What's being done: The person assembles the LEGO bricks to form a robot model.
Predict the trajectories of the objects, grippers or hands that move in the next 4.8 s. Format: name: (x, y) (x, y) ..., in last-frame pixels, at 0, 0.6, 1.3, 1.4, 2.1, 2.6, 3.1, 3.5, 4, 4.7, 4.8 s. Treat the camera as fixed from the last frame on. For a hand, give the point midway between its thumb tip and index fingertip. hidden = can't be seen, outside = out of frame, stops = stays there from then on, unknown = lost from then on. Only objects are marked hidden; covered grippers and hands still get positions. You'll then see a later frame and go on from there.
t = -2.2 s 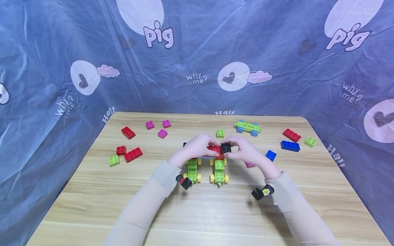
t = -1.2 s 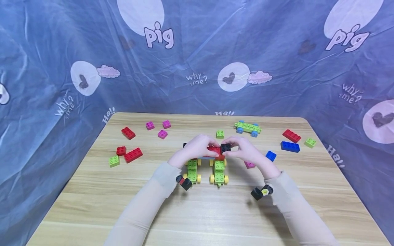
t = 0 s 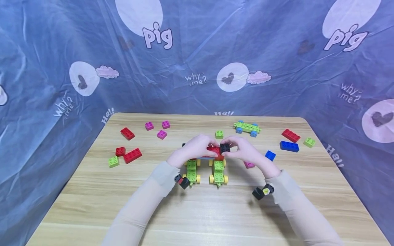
left hand: (222, 152) (214, 148) (209, 153) stops
right hand: (226, 149) (230, 144) (235, 137) (234, 137) (230, 134) (228, 133) (226, 135) stops

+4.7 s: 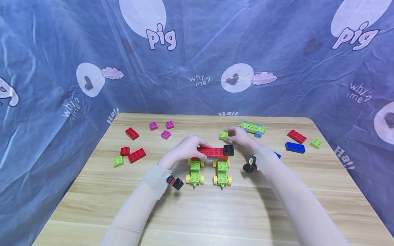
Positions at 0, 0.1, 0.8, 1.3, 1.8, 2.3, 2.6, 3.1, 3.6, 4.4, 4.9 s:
small lime green square brick: (223, 135) (224, 136) (223, 131) (214, 133) (207, 141) (205, 146) stops
left hand: (213, 154) (213, 154) (212, 153) (207, 152) (204, 153) stops
right hand: (228, 136) (228, 136) (228, 131) (219, 134) (212, 141) (209, 147) (209, 148) (208, 150) stops

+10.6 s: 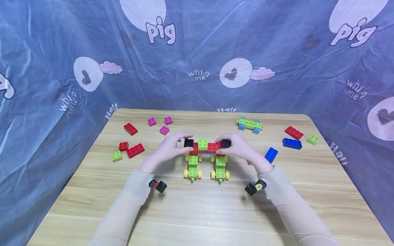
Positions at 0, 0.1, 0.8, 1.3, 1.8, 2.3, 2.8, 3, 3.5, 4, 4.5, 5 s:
small lime green square brick: (117, 156) (117, 156) (117, 156) (117, 156) (117, 156) (117, 156) (116, 155) (117, 156) (122, 150) (144, 140) (173, 135) (195, 133)
left hand: (196, 142) (192, 141) (148, 135) (124, 140) (119, 150) (119, 154) (119, 157) (119, 157) (125, 152) (147, 141) (179, 135) (200, 134)

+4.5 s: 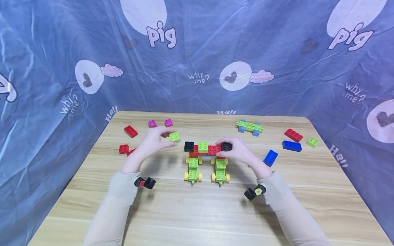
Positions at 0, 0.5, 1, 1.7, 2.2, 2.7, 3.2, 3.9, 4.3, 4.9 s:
small lime green square brick: (174, 137) (196, 135) (206, 136) (212, 141) (213, 144) stops
left hand: (179, 138) (201, 136) (212, 137) (218, 143) (219, 145) (219, 147) (218, 147) (215, 147) (215, 147) (214, 151)

